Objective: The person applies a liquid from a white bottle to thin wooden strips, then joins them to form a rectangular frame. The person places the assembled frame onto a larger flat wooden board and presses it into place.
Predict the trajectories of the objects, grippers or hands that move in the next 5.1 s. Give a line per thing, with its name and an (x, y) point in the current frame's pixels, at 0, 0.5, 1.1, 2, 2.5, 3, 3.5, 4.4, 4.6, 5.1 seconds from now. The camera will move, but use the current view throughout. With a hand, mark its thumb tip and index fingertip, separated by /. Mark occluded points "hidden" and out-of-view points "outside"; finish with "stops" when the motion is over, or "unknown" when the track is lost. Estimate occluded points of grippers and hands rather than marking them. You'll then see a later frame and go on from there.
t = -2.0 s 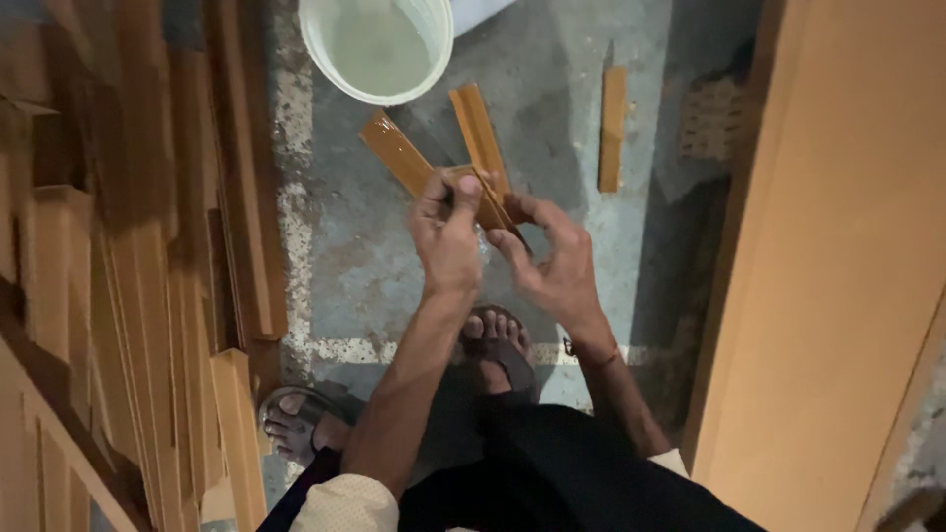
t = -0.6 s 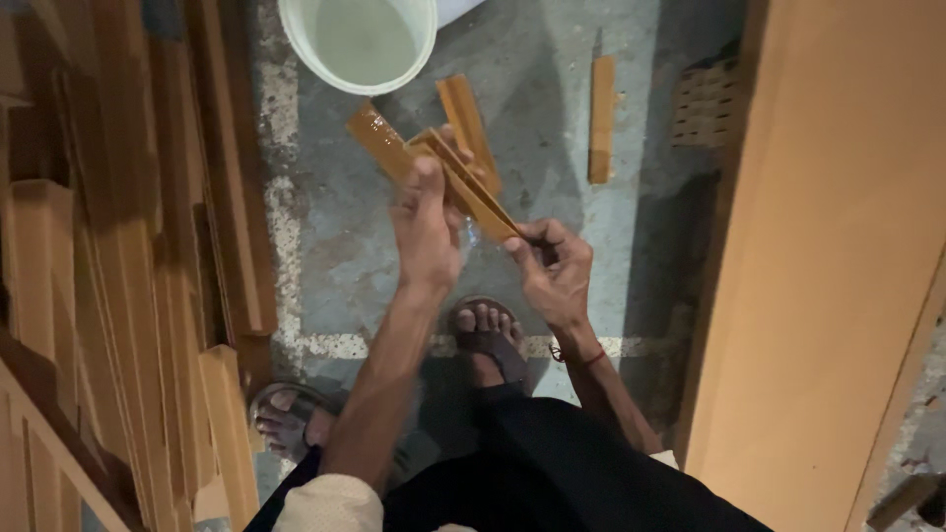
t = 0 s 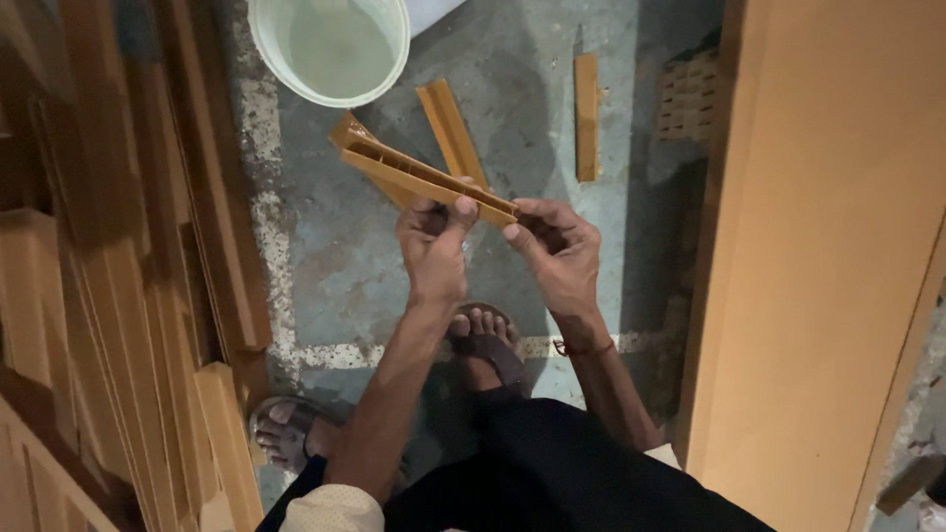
folded brown strip: (429, 180) (421, 179) (460, 190) (506, 228) (531, 147) (481, 142) stops
folded brown strip: (452, 133) (452, 133) (452, 133) (452, 133) (452, 133) (440, 129) (443, 199) (425, 214) stops
left hand: (471, 198)/(468, 185) (464, 197)/(464, 189) (501, 222)/(499, 209) (525, 251)/(524, 241) (486, 215)/(476, 189) (391, 176)/(390, 163) (450, 201)/(445, 158) (442, 193)/(450, 191) (432, 185)/(442, 187) (430, 185)/(438, 185)
right hand: (511, 226)/(518, 206) (512, 224)/(514, 211) (555, 229)/(557, 169) (533, 200)/(530, 181) (535, 75)/(561, 73) (441, 158)/(468, 121) (469, 250)/(468, 200) (468, 245)/(468, 223) (473, 261)/(473, 236) (463, 269)/(462, 227)

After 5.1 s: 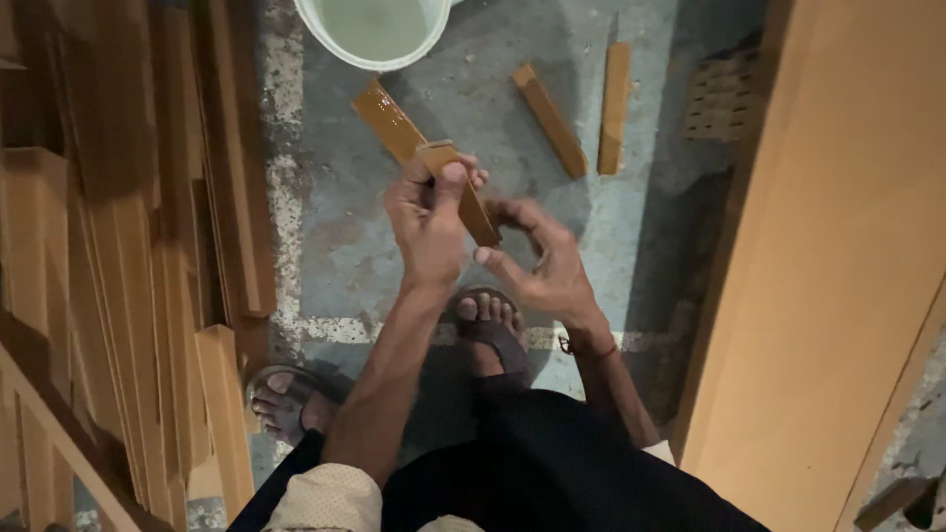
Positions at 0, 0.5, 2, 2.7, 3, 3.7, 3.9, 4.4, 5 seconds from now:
folded brown strip: (464, 195) (493, 180) (467, 210) (464, 212) (524, 242) (520, 238) (470, 205) (439, 165) (439, 165)
left hand: (460, 166)/(468, 166) (494, 184)/(499, 168) (477, 229)/(479, 228) (473, 216)/(485, 220) (519, 242)/(538, 237) (530, 230)/(537, 227) (444, 166)/(460, 163) (312, 141)/(319, 127) (361, 153)/(353, 141)
right hand: (484, 254)/(487, 212) (498, 222)/(504, 223) (483, 281)/(473, 283) (501, 289)/(493, 267) (588, 223)/(560, 204) (561, 196)/(543, 186) (499, 153)/(502, 126) (428, 192)/(454, 134) (443, 194)/(455, 139)

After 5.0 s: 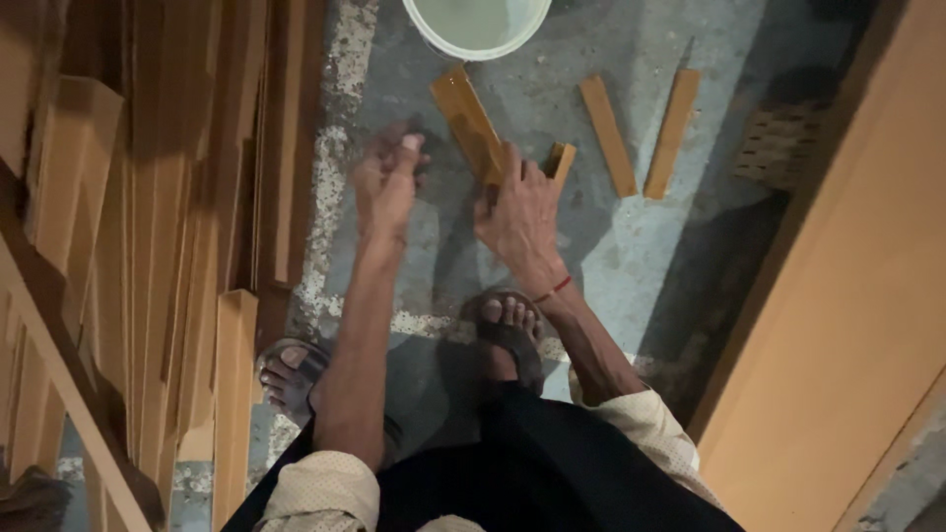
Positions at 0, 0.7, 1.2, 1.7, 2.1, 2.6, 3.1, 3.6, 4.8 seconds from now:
glue-coated brown strip: (469, 126) (473, 127) (482, 165) (489, 194) (490, 197) (499, 191) (499, 187) (499, 166) (535, 170)
left hand: (414, 139)/(406, 126) (441, 149)/(433, 134) (439, 147)/(444, 135) (450, 163)/(481, 133) (475, 164)/(487, 143) (488, 160)/(492, 166) (488, 156)/(495, 163) (485, 166)/(495, 122) (515, 209)/(552, 192)
right hand: (488, 192)/(511, 140) (486, 191)/(523, 136) (497, 231)/(522, 187) (502, 261)/(518, 212) (496, 263)/(514, 204) (497, 207)/(509, 180) (494, 203)/(512, 202) (506, 236)/(526, 188) (527, 232)/(515, 228)

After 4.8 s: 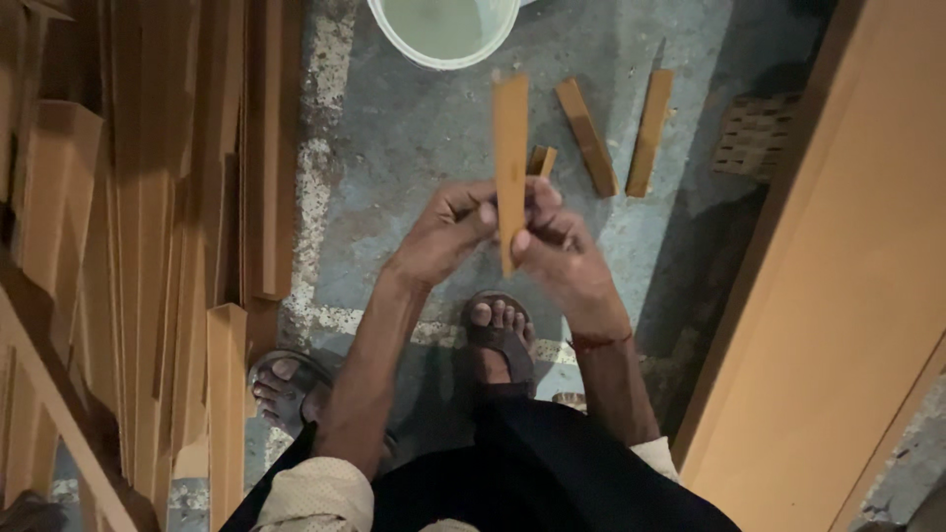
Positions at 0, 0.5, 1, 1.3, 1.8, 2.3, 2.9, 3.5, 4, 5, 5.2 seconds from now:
glue-coated brown strip: (511, 171) (498, 152) (502, 152) (563, 173) (567, 187) (584, 196) (574, 204) (576, 215) (590, 210) (588, 213) (581, 212)
left hand: (497, 210)/(535, 191) (508, 184)/(504, 189) (509, 186)/(502, 199) (541, 224)/(532, 217) (524, 231)/(535, 219) (539, 239)/(541, 234) (541, 241)/(542, 231) (547, 246)/(544, 238) (549, 250)/(543, 245) (542, 246)/(539, 228) (533, 245)/(534, 229)
right hand: (511, 232)/(500, 228) (516, 240)/(509, 218) (517, 236)/(526, 199) (566, 183)/(562, 138) (560, 183)/(551, 166) (621, 203)/(604, 126) (612, 173)/(585, 167) (612, 171)/(588, 174) (629, 206)/(615, 171) (635, 206)/(620, 187) (620, 198)/(613, 186)

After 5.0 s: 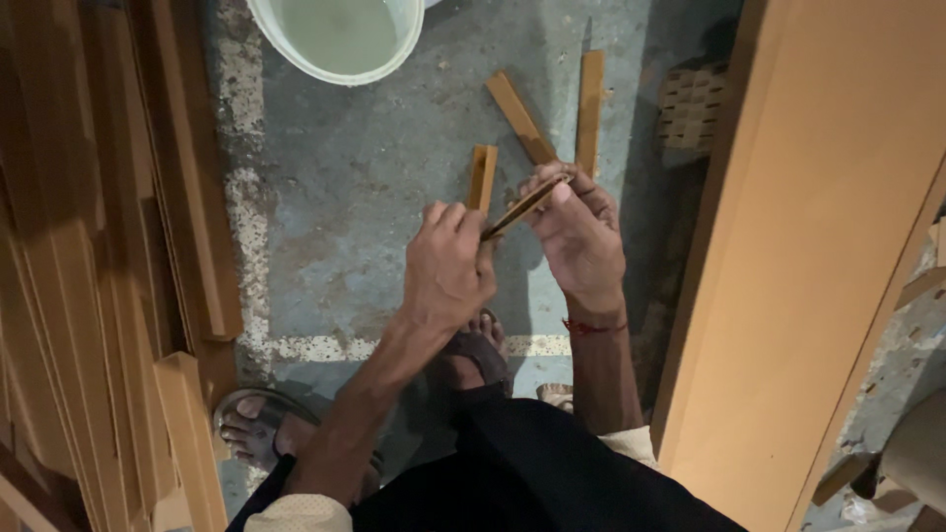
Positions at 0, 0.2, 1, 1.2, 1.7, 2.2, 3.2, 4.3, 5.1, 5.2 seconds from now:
glue-coated brown strip: (525, 205) (520, 205) (465, 161) (471, 155) (622, 75) (705, 56) (875, 89) (659, 45) (713, 18) (717, 16)
left hand: (487, 245)/(481, 226) (479, 245)/(477, 228) (474, 191)/(465, 214) (481, 181)/(468, 198) (632, 110)/(618, 113) (715, 95)/(713, 88) (849, 140)/(846, 135) (650, 29)/(657, 39) (714, 7)/(712, 3) (716, 7)/(718, 3)
right hand: (566, 193)/(550, 176) (554, 186)/(545, 176) (480, 257)/(482, 209) (490, 244)/(497, 192) (733, 186)/(748, 150) outside (901, 42)/(883, 47) (820, 101)/(831, 70) (832, 91)/(821, 105) (835, 91)/(820, 105)

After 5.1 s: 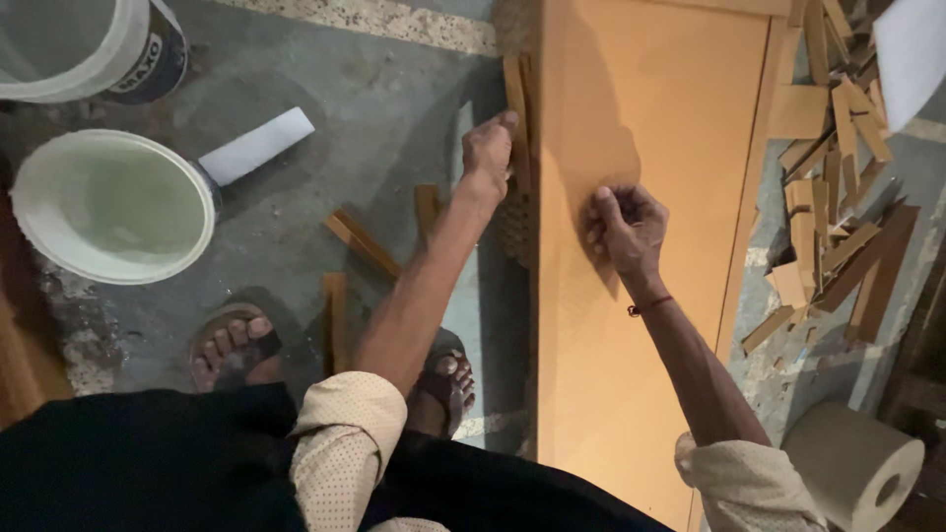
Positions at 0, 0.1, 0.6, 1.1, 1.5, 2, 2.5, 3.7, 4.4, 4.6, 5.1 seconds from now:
glue-coated brown strip: (517, 123) (520, 121) (525, 120) (535, 114) (538, 111) (533, 103) (527, 93) (536, 162) stops
left hand: (514, 115)/(516, 109) (514, 115)/(521, 110) (518, 122)/(529, 119) (544, 107)/(558, 128) (574, 139)/(553, 135) (575, 135)/(542, 118) (558, 83)/(530, 86) (566, 92)/(536, 100) (563, 85)/(540, 99) (562, 85)/(526, 75) (560, 89)/(547, 89)
right hand: (603, 189)/(600, 200) (605, 189)/(600, 200) (605, 192)/(601, 206) (612, 192)/(606, 206) (608, 192)/(603, 205) (601, 192)/(597, 206) (598, 192)/(594, 207) (526, 169)/(618, 115) (538, 195)/(610, 139) (547, 193)/(611, 140) (535, 165)/(621, 148)

